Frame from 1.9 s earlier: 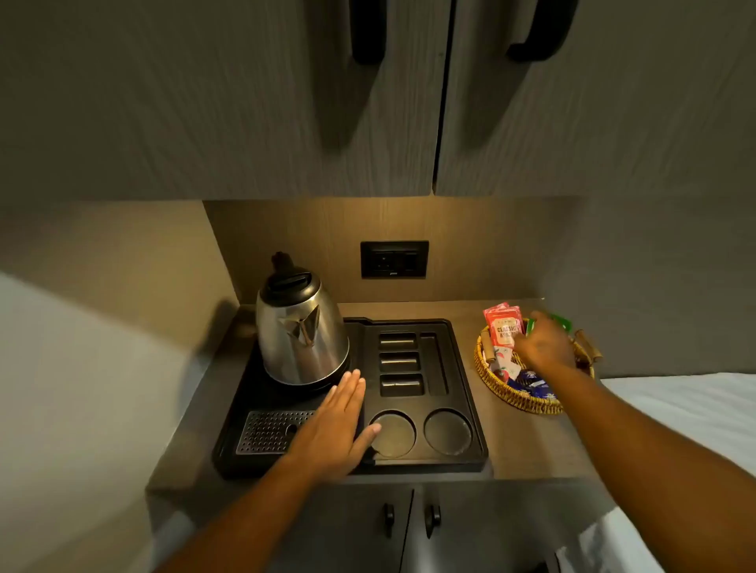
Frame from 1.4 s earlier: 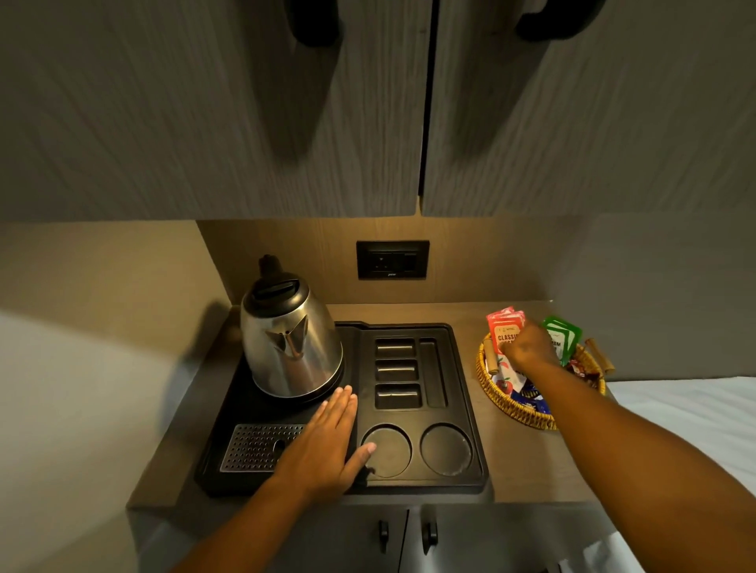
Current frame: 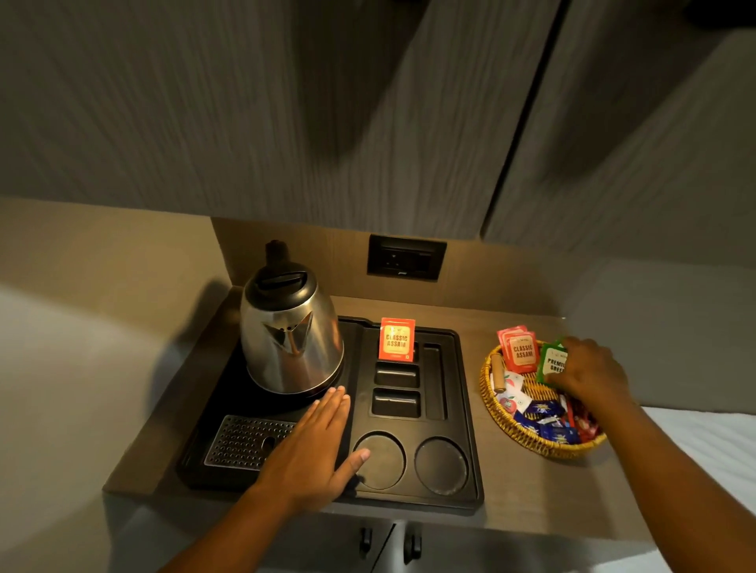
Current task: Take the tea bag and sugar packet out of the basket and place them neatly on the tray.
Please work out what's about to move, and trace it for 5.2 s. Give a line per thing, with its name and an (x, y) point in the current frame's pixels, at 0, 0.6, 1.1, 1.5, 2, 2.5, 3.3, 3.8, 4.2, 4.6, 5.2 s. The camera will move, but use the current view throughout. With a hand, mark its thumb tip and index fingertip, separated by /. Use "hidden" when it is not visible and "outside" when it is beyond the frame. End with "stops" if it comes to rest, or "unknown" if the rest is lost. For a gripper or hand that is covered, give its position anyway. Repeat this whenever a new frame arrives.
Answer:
green tea bag: (553, 364) (560, 368) (430, 353) (397, 361) stops
white sugar packets: (513, 396) (513, 396) (513, 396) (513, 396) (514, 387) (508, 354) (401, 398) stops
blue sachet: (542, 415) (542, 415) (542, 415) (542, 415) (542, 415) (542, 415) (542, 415) (532, 409) (464, 347) (436, 356) (436, 356)
red coffee stick sachet: (576, 416) (576, 416) (576, 416) (576, 416) (576, 416) (576, 416) (576, 416) (576, 416) (576, 416) (576, 416) (521, 390)
right hand: (543, 379)/(562, 352) (566, 362)/(575, 362) (437, 342)/(429, 332) (404, 349)/(399, 343) (512, 408)/(509, 379) (510, 355)/(507, 350) (533, 427)/(532, 392) (532, 423)/(535, 408) (453, 355)/(462, 354) (461, 345)/(475, 348) (562, 404)/(580, 397)

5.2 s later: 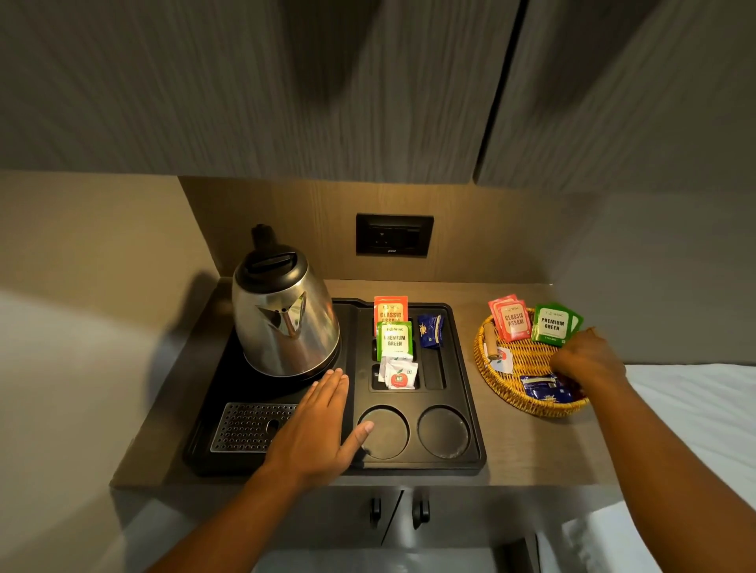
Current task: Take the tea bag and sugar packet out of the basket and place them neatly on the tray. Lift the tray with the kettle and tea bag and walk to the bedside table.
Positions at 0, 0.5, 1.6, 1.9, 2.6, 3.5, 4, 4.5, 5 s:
black serving tray: (338, 385) (338, 385) (347, 387) (345, 385) (455, 399) hidden hidden hidden outside
steel electric kettle: (285, 312) (285, 312) (288, 309) (287, 308) (383, 276) hidden hidden hidden outside
red Classic Assam tea bag: (391, 312) (391, 312) (388, 310) (387, 309) (529, 312) hidden hidden hidden hidden
green tea bag: (395, 339) (395, 339) (393, 336) (393, 336) (519, 343) hidden hidden hidden outside
white sugar packets: (398, 373) (398, 373) (398, 369) (397, 368) (525, 391) hidden hidden hidden outside
blue sachet: (430, 330) (430, 330) (429, 326) (428, 325) (580, 337) hidden hidden hidden hidden
red coffee stick sachet: (509, 351) (464, 334) (430, 362) (429, 360) (576, 390) hidden hidden hidden hidden
left hand: (370, 421)/(348, 370) (370, 419)/(348, 370) (234, 349)/(219, 361) (230, 347)/(220, 361) (308, 323)/(300, 338) unknown
right hand: (553, 365)/(570, 356) (455, 323)/(461, 332) (454, 370)/(458, 378) (458, 358)/(460, 370) (629, 413)/(630, 417) unknown

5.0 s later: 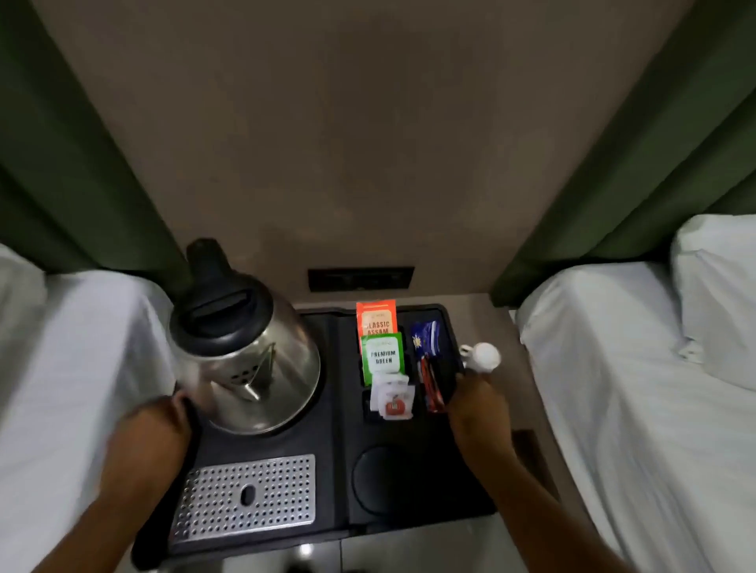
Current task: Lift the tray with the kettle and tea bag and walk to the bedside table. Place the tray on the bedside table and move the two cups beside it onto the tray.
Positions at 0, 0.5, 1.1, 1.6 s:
black serving tray: (328, 425) (325, 385) stops
steel electric kettle: (242, 352) (270, 344) (262, 348) (262, 348)
red Classic Assam tea bag: (377, 320) (358, 328) stops
green tea bag: (383, 356) (363, 351) stops
white sugar packets: (392, 397) (368, 376) stops
blue sachet: (425, 339) (392, 339) stops
red coffee stick sachet: (430, 385) (393, 369) (387, 369) (387, 369)
left hand: (180, 399)/(183, 429) (233, 379)/(230, 395) (400, 435)/(377, 411) (444, 401)/(437, 369)
right hand: (458, 378)/(453, 387) (411, 364)/(412, 371) (480, 366)/(488, 337) (454, 379)/(467, 353)

